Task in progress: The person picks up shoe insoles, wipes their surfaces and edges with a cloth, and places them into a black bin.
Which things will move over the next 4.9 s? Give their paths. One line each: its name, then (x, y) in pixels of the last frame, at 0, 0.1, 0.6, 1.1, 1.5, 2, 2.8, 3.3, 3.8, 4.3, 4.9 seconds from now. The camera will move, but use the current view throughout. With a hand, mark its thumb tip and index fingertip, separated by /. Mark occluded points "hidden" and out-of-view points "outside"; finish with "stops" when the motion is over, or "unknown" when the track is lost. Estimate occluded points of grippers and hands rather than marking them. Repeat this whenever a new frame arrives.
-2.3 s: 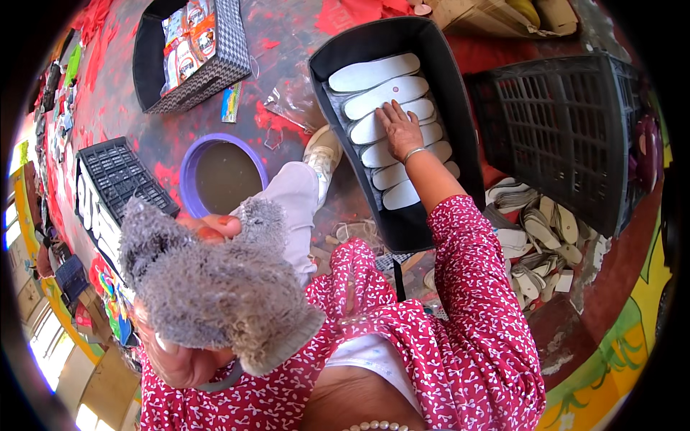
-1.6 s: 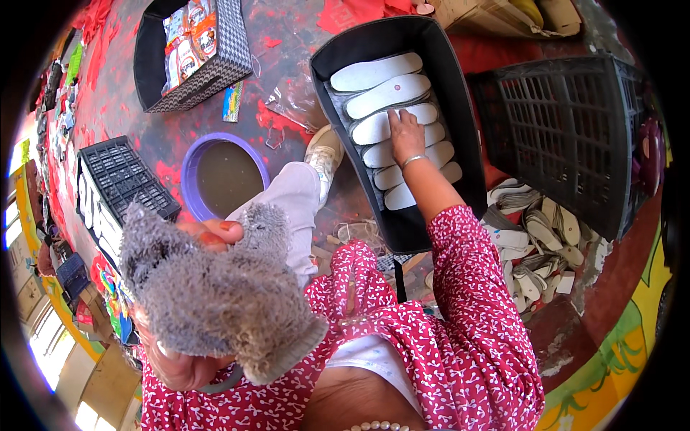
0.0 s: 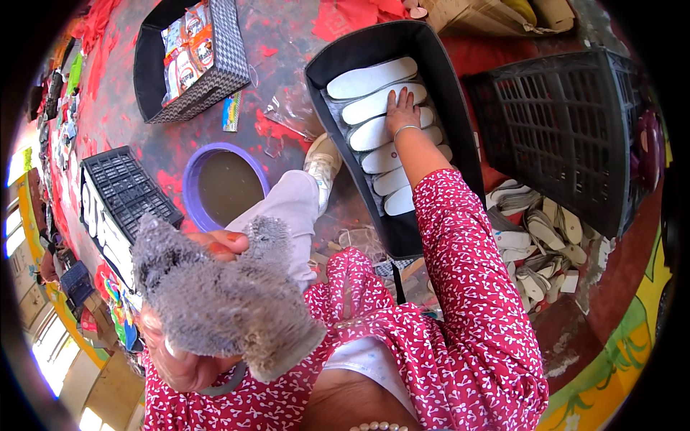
gray fuzzy cloth: (229, 296) (228, 298) (368, 262) (516, 274) (542, 243) (483, 240) (499, 261) (498, 245) (478, 251) (466, 255) (543, 318)
gray-backed insole with red sticker: hidden hidden (504, 225) (504, 225) (504, 225) (504, 225) (514, 248) (489, 249) (479, 236) (484, 242) (524, 243)
plain white insole: hidden hidden (490, 209) (490, 209) (490, 209) (490, 209) (490, 209) (476, 205) (466, 202) (468, 224) (579, 249)
left hand: (156, 367)/(187, 241) (161, 356)/(186, 233) (313, 290)/(351, 280) (503, 285)/(484, 291) (538, 286)/(537, 282) (510, 252)/(503, 251) (485, 255)/(480, 251) (491, 255)/(490, 249) (485, 250)/(485, 246) (487, 245)/(485, 240) (521, 210)/(525, 212)
right hand: (396, 122)/(395, 89) (397, 118)/(395, 89) (446, 204)/(422, 145) (565, 273)/(554, 237) (562, 238)/(556, 226) (495, 222)/(491, 228) (513, 240)/(508, 237) (508, 217)/(499, 217) (454, 211)/(459, 216) (466, 243)/(468, 242) (557, 292)/(560, 284)

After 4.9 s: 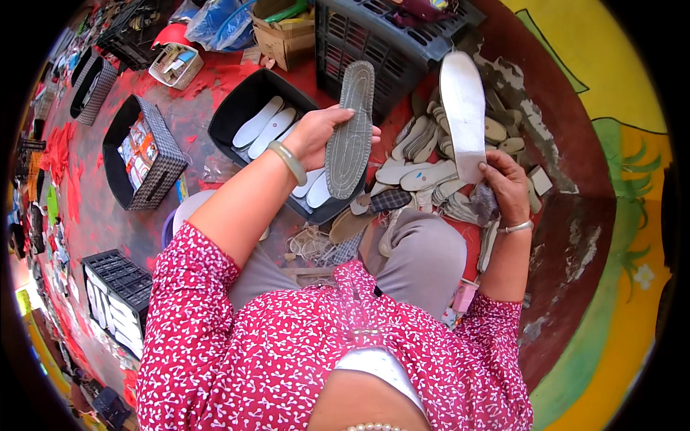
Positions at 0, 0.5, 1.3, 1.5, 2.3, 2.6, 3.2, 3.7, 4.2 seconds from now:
gray fuzzy cloth: (484, 201) (456, 189) (397, 166) (391, 157) (407, 168) (418, 156) (407, 166) (415, 115) (337, 93)
gray-backed insole with red sticker: (350, 129) hidden hidden hidden (322, 150) (329, 135) (334, 141) (317, 130) (334, 131)
plain white insole: (464, 113) (330, 185) (325, 161) (326, 164) (313, 176) (328, 155) (325, 163) (301, 124) (317, 130)
left hand: (350, 115)/(367, 117) (366, 141)/(370, 166) (340, 161)/(355, 153) (343, 165)/(357, 155) (334, 166)/(353, 163) (328, 164)/(348, 154) (339, 153)/(350, 149) (314, 100)/(328, 102) (326, 98)/(343, 98)
right hand: (479, 167)/(476, 158) (384, 142)/(377, 136) (384, 111)/(383, 102) (384, 110)/(379, 104) (384, 128)/(379, 120) (401, 113)/(397, 107) (390, 124)/(388, 120) (445, 86)/(429, 86) (354, 99)/(344, 77)

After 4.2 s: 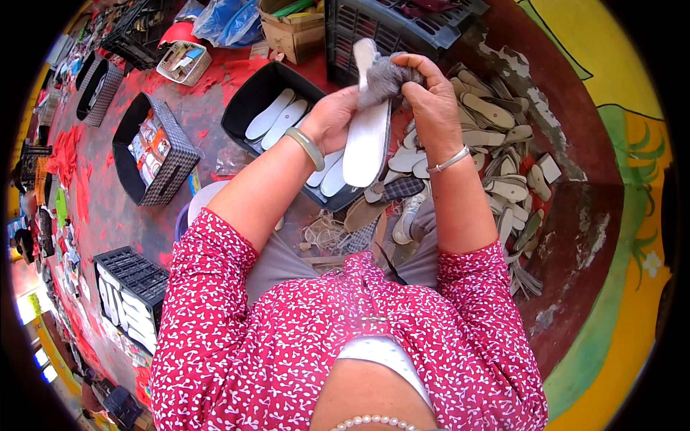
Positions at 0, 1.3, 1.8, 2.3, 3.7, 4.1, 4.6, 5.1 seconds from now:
gray fuzzy cloth: (386, 81) (373, 152) (448, 130) (399, 146) hidden (420, 138) (397, 144) (400, 145)
gray-backed insole with red sticker: (379, 121) (331, 96) (415, 63) (356, 95) hidden (378, 93) (367, 96) (372, 91)
plain white insole: (368, 119) (313, 105) (344, 91) (333, 63) (356, 97) (354, 94) (353, 105) (356, 98)
left hand: (370, 87)/(385, 88) (308, 64)/(344, 63) (337, 62)/(345, 64) (342, 66)/(359, 64) (345, 65)/(360, 67) (339, 62)/(357, 63) (348, 75)/(355, 68) (354, 70)/(359, 63)
right hand: (404, 89)/(394, 65) (346, 115)/(350, 116) (433, 80)/(424, 67) (374, 113)/(369, 107) (381, 114)/(382, 115) (400, 96)/(395, 90) (377, 107)/(369, 102) (376, 103)/(370, 101)

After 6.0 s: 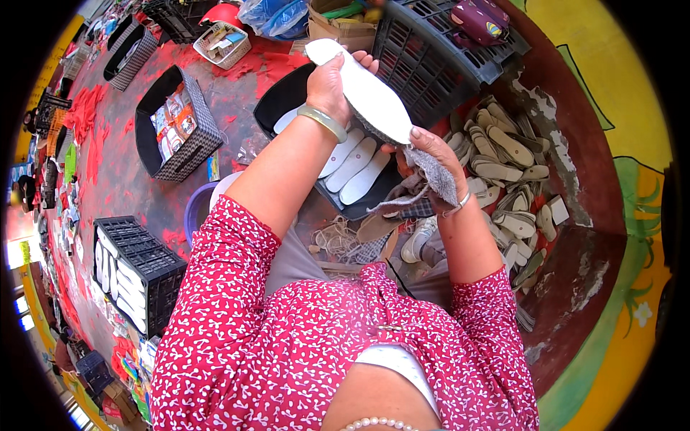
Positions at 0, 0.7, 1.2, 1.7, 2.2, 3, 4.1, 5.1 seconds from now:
gray fuzzy cloth: (427, 183) (415, 182) (418, 179) (468, 173) (468, 184) (482, 95) (390, 166) (477, 173)
gray-backed insole with red sticker: (359, 108) (367, 95) (372, 85) (423, 92) (415, 144) (408, 154) (356, 81) (427, 121)
plain white insole: (364, 93) (371, 88) (373, 80) (419, 99) (408, 152) (408, 135) (350, 73) (426, 128)
left hand: (341, 55)/(349, 52) (339, 53)/(348, 46) (328, 28)/(344, 24) (351, 44)/(353, 32) (424, 143)/(425, 140) (420, 108)/(431, 112) (328, 48)/(340, 46) (419, 124)/(425, 118)
right hand: (415, 128)/(393, 133) (420, 129)/(393, 128) (419, 131)/(411, 134) (471, 130)/(466, 120) (457, 139)/(451, 137) (500, 98)/(502, 80) (413, 163)/(393, 152) (470, 130)/(462, 113)

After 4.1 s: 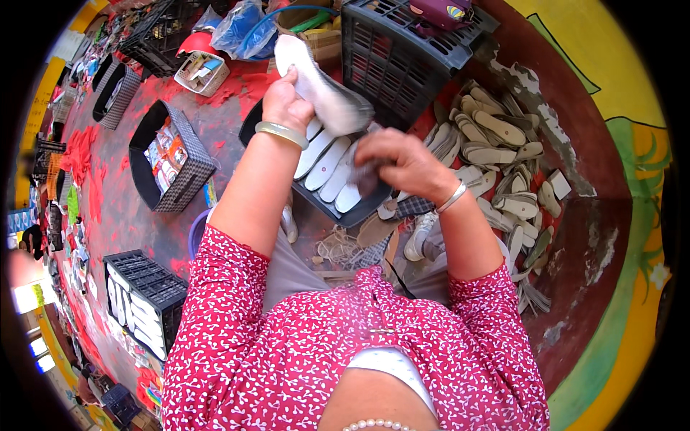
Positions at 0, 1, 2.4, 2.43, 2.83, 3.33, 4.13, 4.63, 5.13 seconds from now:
gray fuzzy cloth: (367, 172) (455, 164) (419, 177) (419, 176) (428, 158) (392, 166) (391, 254) (394, 232) (390, 229)
gray-backed insole with red sticker: (326, 93) (396, 121) (366, 145) (367, 145) (373, 120) (348, 99) (335, 172) (306, 160) (304, 157)
plain white insole: (319, 86) (396, 127) (367, 150) (367, 150) (373, 126) (347, 96) (334, 169) (305, 157) (305, 153)
left hand: (292, 66)/(305, 62) (388, 126)/(394, 118) (360, 143)/(364, 128) (359, 141)/(363, 129) (352, 108)/(349, 93) (333, 124)/(336, 126) (317, 173)/(318, 170) (310, 172)/(311, 169) (316, 172)/(317, 175)
right hand: (390, 166)/(367, 158) (440, 121)/(430, 106) (398, 136)/(396, 129) (397, 136)/(395, 128) (410, 117)/(409, 111) (393, 125)/(384, 127) (378, 222)/(367, 212) (394, 211)/(383, 201) (390, 209)/(381, 203)

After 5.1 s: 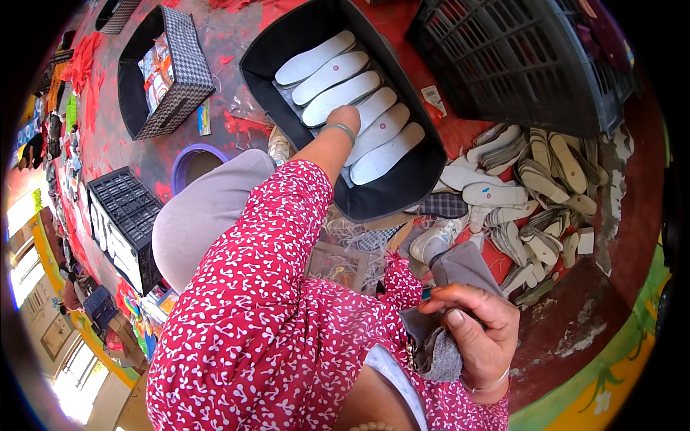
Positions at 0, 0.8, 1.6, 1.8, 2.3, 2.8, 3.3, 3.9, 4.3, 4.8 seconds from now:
gray fuzzy cloth: (433, 346) (431, 345) (430, 345) (427, 345) (452, 354) (555, 314) (465, 204) (456, 203) (466, 239) (461, 221)
white insole with blue and red stickers: (495, 195) (495, 195) (495, 195) (495, 195) (495, 195) (495, 195) (480, 177) (471, 187) (482, 218) (472, 211)
left hand: (350, 117)/(350, 118) (366, 133)/(363, 130) (358, 129)/(355, 128) (369, 116)/(365, 111) (363, 113)/(357, 104) (390, 96)/(379, 97) (407, 167)/(405, 161) (413, 182)/(414, 176) (407, 191)/(409, 185) (406, 193)/(408, 187)
right hand: (445, 315)/(438, 292) (448, 307)/(437, 288) (443, 311)/(432, 290) (438, 311)/(430, 290) (451, 321)/(447, 298) (584, 298)/(585, 282) (481, 188)/(476, 188) (473, 192)/(470, 192) (482, 225)/(481, 217) (480, 215)/(488, 219)

